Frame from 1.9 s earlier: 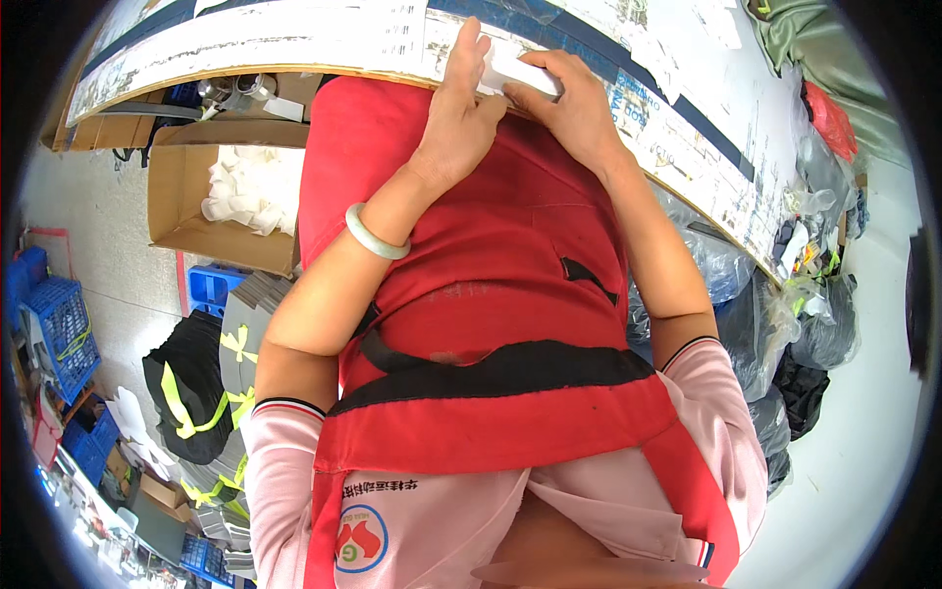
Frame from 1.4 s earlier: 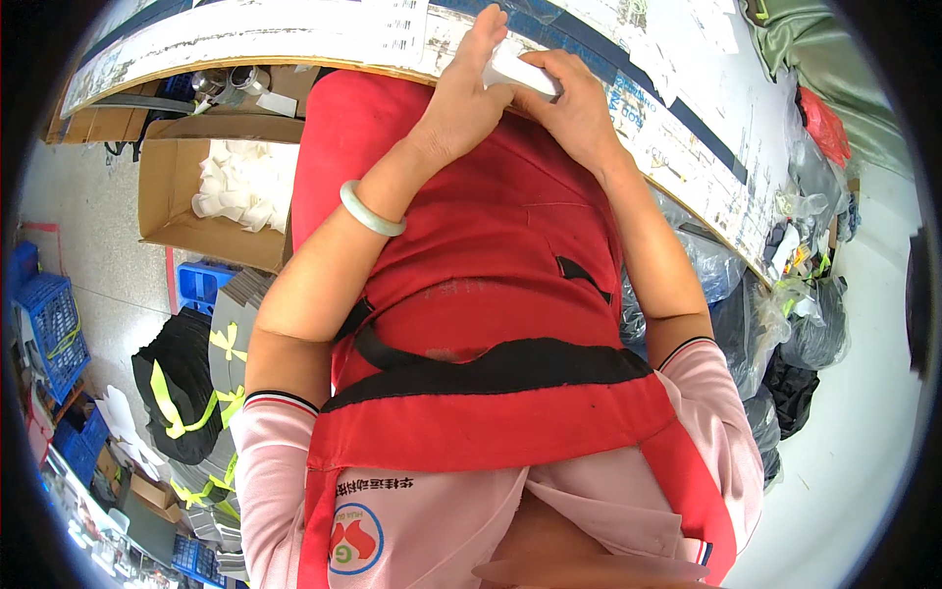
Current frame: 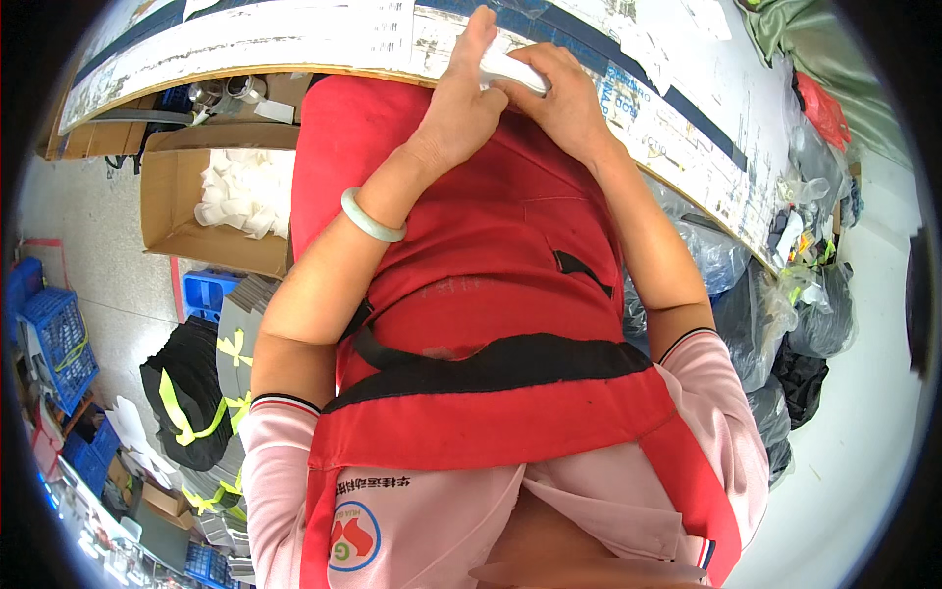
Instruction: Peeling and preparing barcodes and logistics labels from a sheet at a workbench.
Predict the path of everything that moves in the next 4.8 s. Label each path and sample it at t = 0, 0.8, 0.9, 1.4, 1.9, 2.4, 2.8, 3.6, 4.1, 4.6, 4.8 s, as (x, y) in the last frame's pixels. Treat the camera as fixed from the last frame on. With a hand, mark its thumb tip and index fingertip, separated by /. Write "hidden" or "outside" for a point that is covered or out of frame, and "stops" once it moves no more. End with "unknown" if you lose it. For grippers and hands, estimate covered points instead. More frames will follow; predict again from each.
stack of white cards: (512, 71) (526, 71) (528, 70) (531, 82) (527, 79) (526, 79) (528, 77) (537, 73) (533, 72) (528, 74) (526, 78)
left hand: (490, 93)/(486, 9) (484, 77)/(504, 50) (486, 78)/(505, 52) (482, 71)/(481, 62) (476, 66)/(475, 49) (482, 75)/(492, 57) (480, 87)/(497, 59) (489, 90)/(500, 71) (482, 87)/(497, 68) (472, 87)/(496, 72) (473, 88)/(493, 72)
right hand: (503, 85)/(513, 60) (520, 92)/(529, 68) (528, 93)/(540, 72) (527, 86)/(539, 102) (537, 95)/(556, 98) (520, 102)/(516, 81) (527, 98)/(516, 78) (527, 102)/(518, 80) (526, 103)/(518, 79) (529, 108)/(519, 86) (530, 110)/(518, 85)

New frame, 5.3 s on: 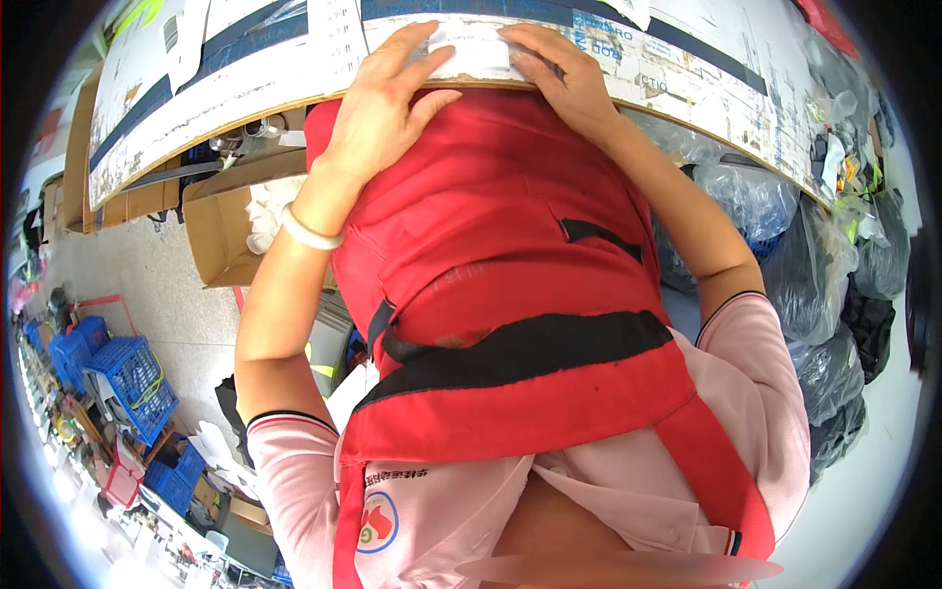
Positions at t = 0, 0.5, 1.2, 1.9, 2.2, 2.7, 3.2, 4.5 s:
stack of white cards: (474, 53) (450, 50) stops
barcode label backing sheet: hidden (340, 55) (300, 58) (407, 185) (416, 188) (419, 190) (437, 181) (429, 180)
small barcode sticker: hidden hidden hidden (406, 150) (416, 153) (423, 157) (434, 139) (468, 56)
left hand: (448, 89)/(455, 53) (337, 38)/(306, 30) (272, 53)/(273, 47) (417, 152)/(425, 149) (425, 159)/(432, 156) (428, 163)/(431, 151) (442, 151)/(443, 143) (416, 152)/(423, 145)
right hand: (520, 60)/(507, 37) (530, 42)/(518, 33) (475, 16)/(462, 2) (438, 140)/(436, 143) (450, 145)/(444, 152) (446, 161)/(440, 175) (456, 124)/(455, 131) (477, 44)/(484, 53)

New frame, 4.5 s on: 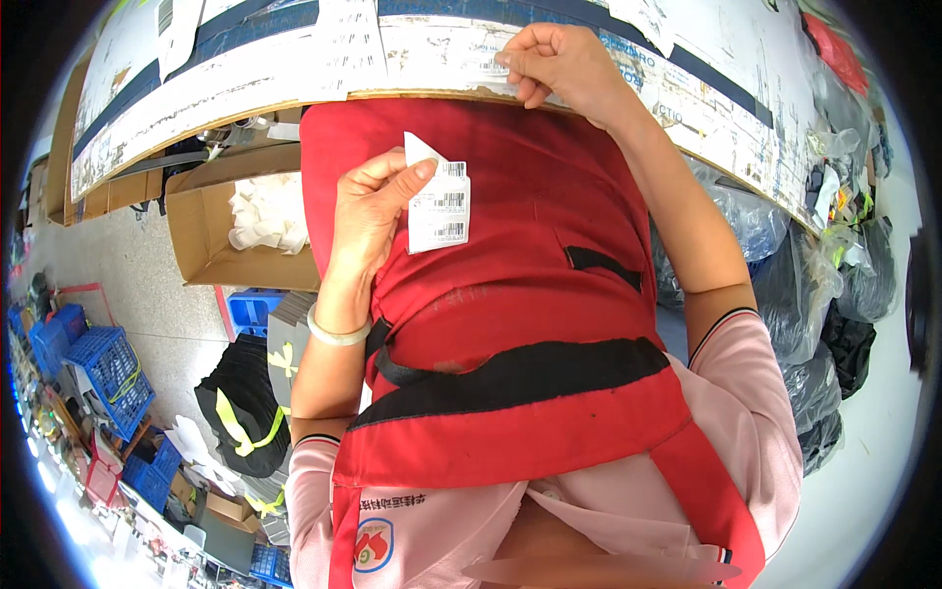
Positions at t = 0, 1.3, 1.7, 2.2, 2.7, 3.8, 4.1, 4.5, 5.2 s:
barcode label backing sheet: (437, 199) (439, 199) (437, 199) (443, 185) (414, 194) (421, 195) (420, 195) (420, 195) (411, 194)
small barcode sticker: (489, 66) (498, 62) (634, 18) hidden hidden hidden hidden hidden hidden
small barcode sticker: (446, 169) (450, 169) (445, 170) (452, 150) (440, 170) (488, 62) (489, 62) (486, 65) (626, 20)
left hand: (426, 167)/(433, 159) (429, 167)/(437, 163) (422, 164)/(430, 157) (428, 154)/(434, 144) (391, 134)/(412, 144) (401, 137)/(421, 152) unknown
right hand: (501, 55)/(505, 65) (520, 51)/(523, 61) (647, 16)/(656, 30) (478, 144)/(470, 141) (462, 170)/(469, 158) (509, 53)/(512, 65) (507, 54)/(512, 65) (502, 57)/(509, 65) (646, 24)/(662, 31)

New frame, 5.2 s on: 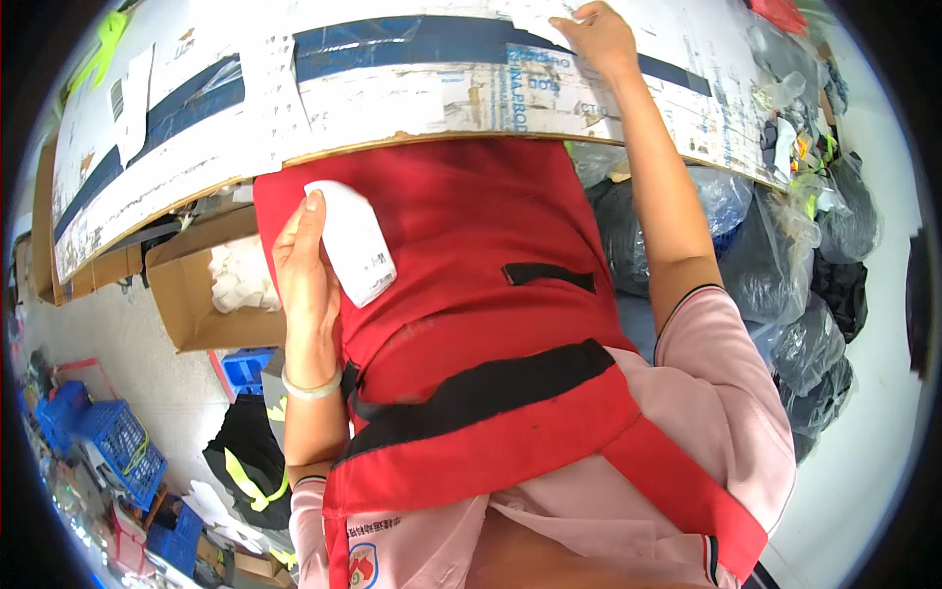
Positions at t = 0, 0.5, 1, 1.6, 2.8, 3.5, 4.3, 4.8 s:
barcode label backing sheet: (355, 243) (356, 239) (377, 239) (369, 235) hidden (375, 234) (369, 232) (368, 227)
small barcode sticker: (367, 229) (365, 227) (364, 221) (414, 105) (406, 106) (404, 103) (553, 27) hidden
small barcode sticker: hidden hidden hidden hidden hidden (383, 230) (371, 218) (364, 210)
small barcode sticker: hidden (382, 279) (398, 267) (393, 268) hidden (393, 265) (396, 264) (396, 255)
left hand: (318, 193)/(343, 190) (309, 196)/(326, 170) (379, 233)/(378, 211) (336, 198)/(369, 198) unknown
right hand: (564, 24)/(582, 27) (382, 240)/(383, 242) (390, 207)/(389, 206) (429, 92)/(432, 98) (422, 92)/(430, 101) (419, 91)/(427, 101) (558, 24)/(579, 23) (388, 208)/(389, 213)

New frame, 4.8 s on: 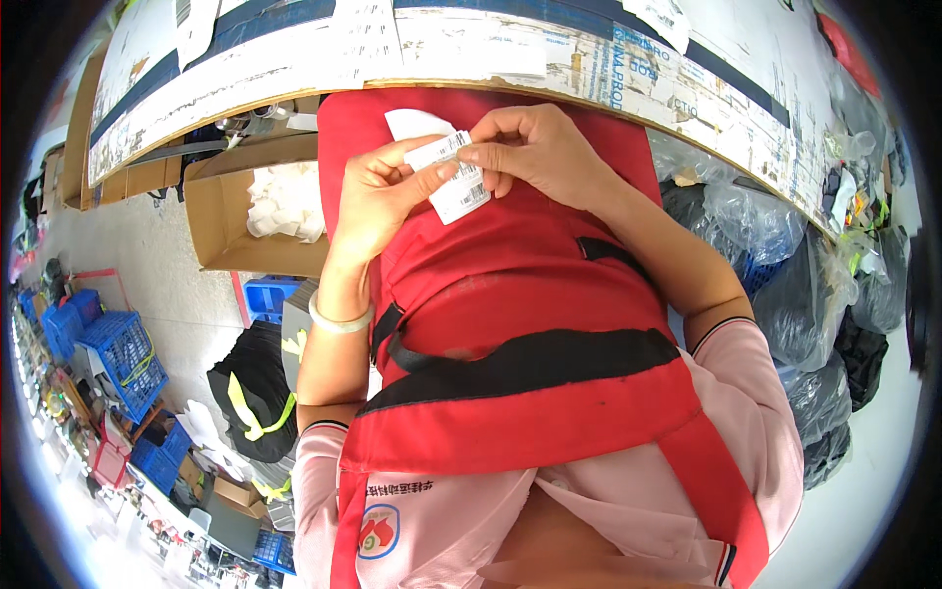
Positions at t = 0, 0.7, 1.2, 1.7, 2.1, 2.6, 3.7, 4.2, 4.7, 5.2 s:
barcode label backing sheet: (443, 166) (448, 177) (444, 179) (448, 182) (451, 183) (451, 185) (447, 170) (436, 159) (436, 173) (440, 171)
small barcode sticker: (442, 149) (503, 67) (504, 58) (503, 56) (502, 55) (500, 54) hidden hidden hidden hidden
small barcode sticker: (458, 178) (466, 184) (456, 204) (461, 204) (461, 204) (460, 205) (468, 186) (449, 156) (508, 57) (501, 54)
small barcode sticker: (467, 202) (479, 214) (463, 229) (467, 230) (466, 230) (465, 232) (483, 212) (466, 178) (465, 217) (467, 214)
left hand: (445, 162)/(451, 141) (410, 132)/(446, 145) (418, 133)/(446, 145) (429, 137)/(452, 147) (433, 137)/(455, 148) (432, 139)/(455, 149) (440, 160)/(449, 144) (454, 169)/(458, 161) (410, 139)/(444, 159) (421, 140)/(451, 157)
right hand: (469, 151)/(468, 157) (520, 65)/(514, 70) (521, 48)/(523, 54) (518, 45)/(524, 56) (522, 46)/(526, 56) (518, 46)/(524, 57) (495, 170)/(497, 173) (478, 141)/(475, 140) (526, 45)/(525, 53) (517, 46)/(519, 53)

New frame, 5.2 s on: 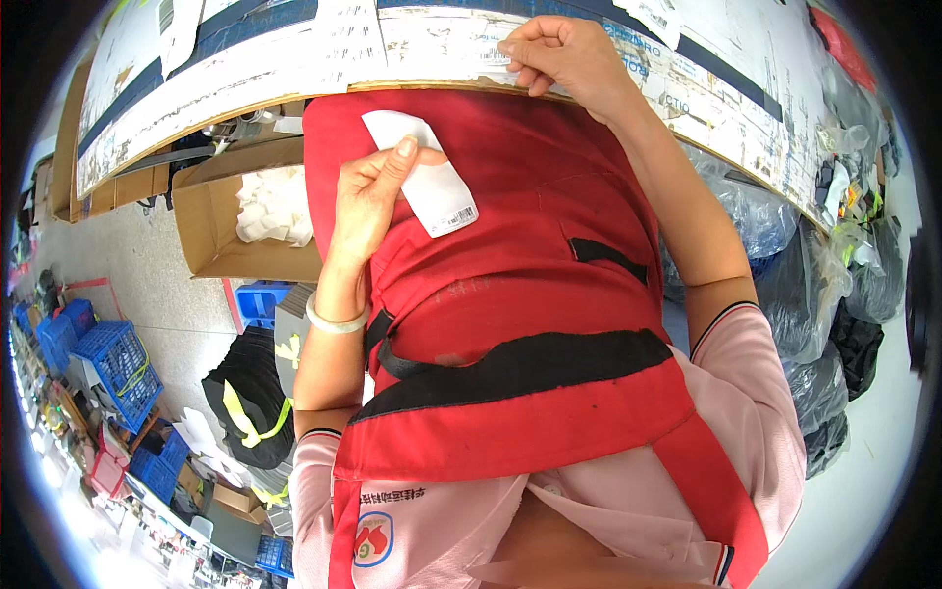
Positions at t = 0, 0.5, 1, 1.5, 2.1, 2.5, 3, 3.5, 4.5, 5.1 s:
barcode label backing sheet: (428, 175) (433, 177) (434, 178) (437, 173) (427, 163) (400, 141) (405, 143) (410, 160) (417, 163) (420, 165)
small barcode sticker: (489, 53) (487, 54) (488, 51) (532, 58) (644, 20) hidden hidden hidden hidden hidden
small barcode sticker: (456, 218) (457, 219) (457, 221) (458, 217) (463, 190) (438, 154) (447, 165) (492, 52) stops
left hand: (408, 143)/(439, 160) (415, 147)/(443, 163) (414, 147)/(443, 163) (422, 155)/(440, 159) (431, 179)/(433, 149) (436, 174)/(440, 148) (432, 173)/(443, 170) (404, 148)/(432, 161) (416, 152)/(440, 162) (417, 153)/(439, 164)
right hand: (505, 45)/(507, 52) (503, 44)/(506, 54) (505, 47)/(507, 54) (559, 46)/(551, 55) (637, 29)/(649, 28) (468, 160)/(465, 162) (469, 145)/(466, 141) (511, 44)/(511, 51) (503, 45)/(505, 53) (499, 47)/(503, 55)

